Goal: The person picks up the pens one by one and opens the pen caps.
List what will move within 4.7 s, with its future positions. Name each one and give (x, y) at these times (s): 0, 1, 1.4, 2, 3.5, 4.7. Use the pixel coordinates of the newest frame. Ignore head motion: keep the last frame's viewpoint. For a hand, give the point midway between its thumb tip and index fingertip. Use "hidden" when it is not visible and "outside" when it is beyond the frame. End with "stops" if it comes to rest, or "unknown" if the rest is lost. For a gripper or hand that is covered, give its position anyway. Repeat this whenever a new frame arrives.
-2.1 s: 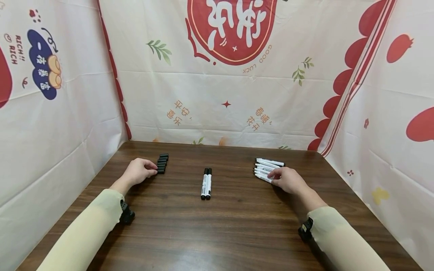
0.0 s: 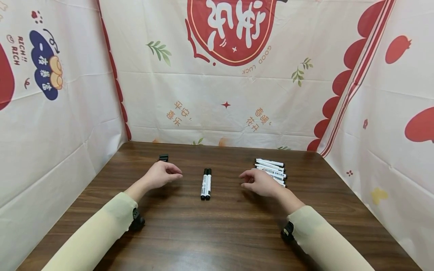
white marker pen: (208, 187) (208, 187) (208, 188) (213, 187) (233, 185) (229, 184)
black pen cap: (210, 172) (210, 172) (210, 171) (216, 172) (221, 176) (210, 183)
left hand: (188, 176) (196, 182) (196, 182) (196, 182) (198, 182) (214, 182)
right hand: (247, 181) (221, 187) (218, 190) (223, 189) (238, 186) (228, 184)

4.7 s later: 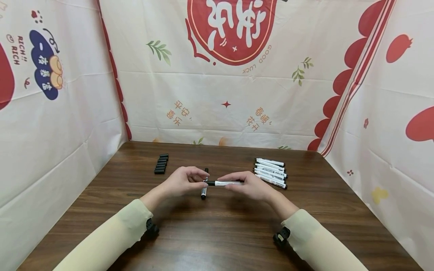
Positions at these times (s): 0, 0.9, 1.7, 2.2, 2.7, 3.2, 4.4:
white marker pen: (229, 184) (227, 181) (227, 179) (229, 179) (229, 177) (250, 175) (267, 188)
black pen cap: (210, 183) (208, 180) (209, 178) (210, 178) (198, 172) (188, 166) (157, 176)
right hand: (228, 184) (225, 181) (226, 178) (227, 179) (236, 176) (253, 175) (274, 189)

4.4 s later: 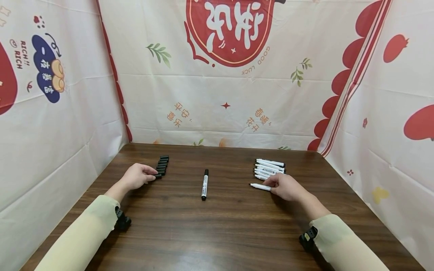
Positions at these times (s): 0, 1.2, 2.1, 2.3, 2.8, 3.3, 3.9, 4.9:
left hand: (163, 177) (163, 177) (164, 176) (164, 175) (168, 173) (180, 174) (191, 177) (191, 178)
right hand: (274, 189) (280, 185) (280, 185) (280, 185) (279, 184) (263, 181) (236, 187) (215, 190)

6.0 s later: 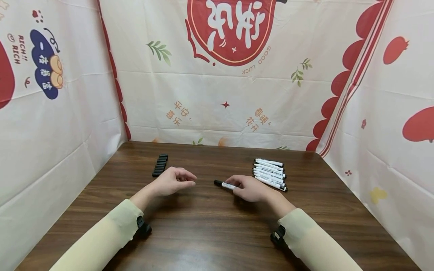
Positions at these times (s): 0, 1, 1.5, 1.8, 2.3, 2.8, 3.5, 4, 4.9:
white marker pen: (235, 188) (231, 183) (230, 182) (230, 181) (229, 179) (237, 177) (243, 182) (253, 184) (262, 190)
black pen cap: (218, 183) (211, 183) (210, 181) (211, 180) (211, 178) (197, 171) (190, 171) (173, 167) (156, 178)
left hand: (202, 181) (221, 185) (222, 182) (222, 181) (221, 179) (209, 172) (197, 170) (180, 168) (163, 178)
right hand: (236, 186) (233, 183) (229, 181) (229, 181) (228, 179) (240, 176) (249, 183) (260, 185) (270, 192)

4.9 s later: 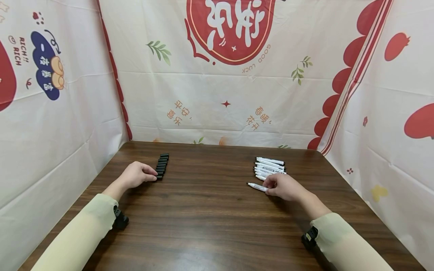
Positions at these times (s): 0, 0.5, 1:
right hand: (271, 191) (278, 188) (281, 187)

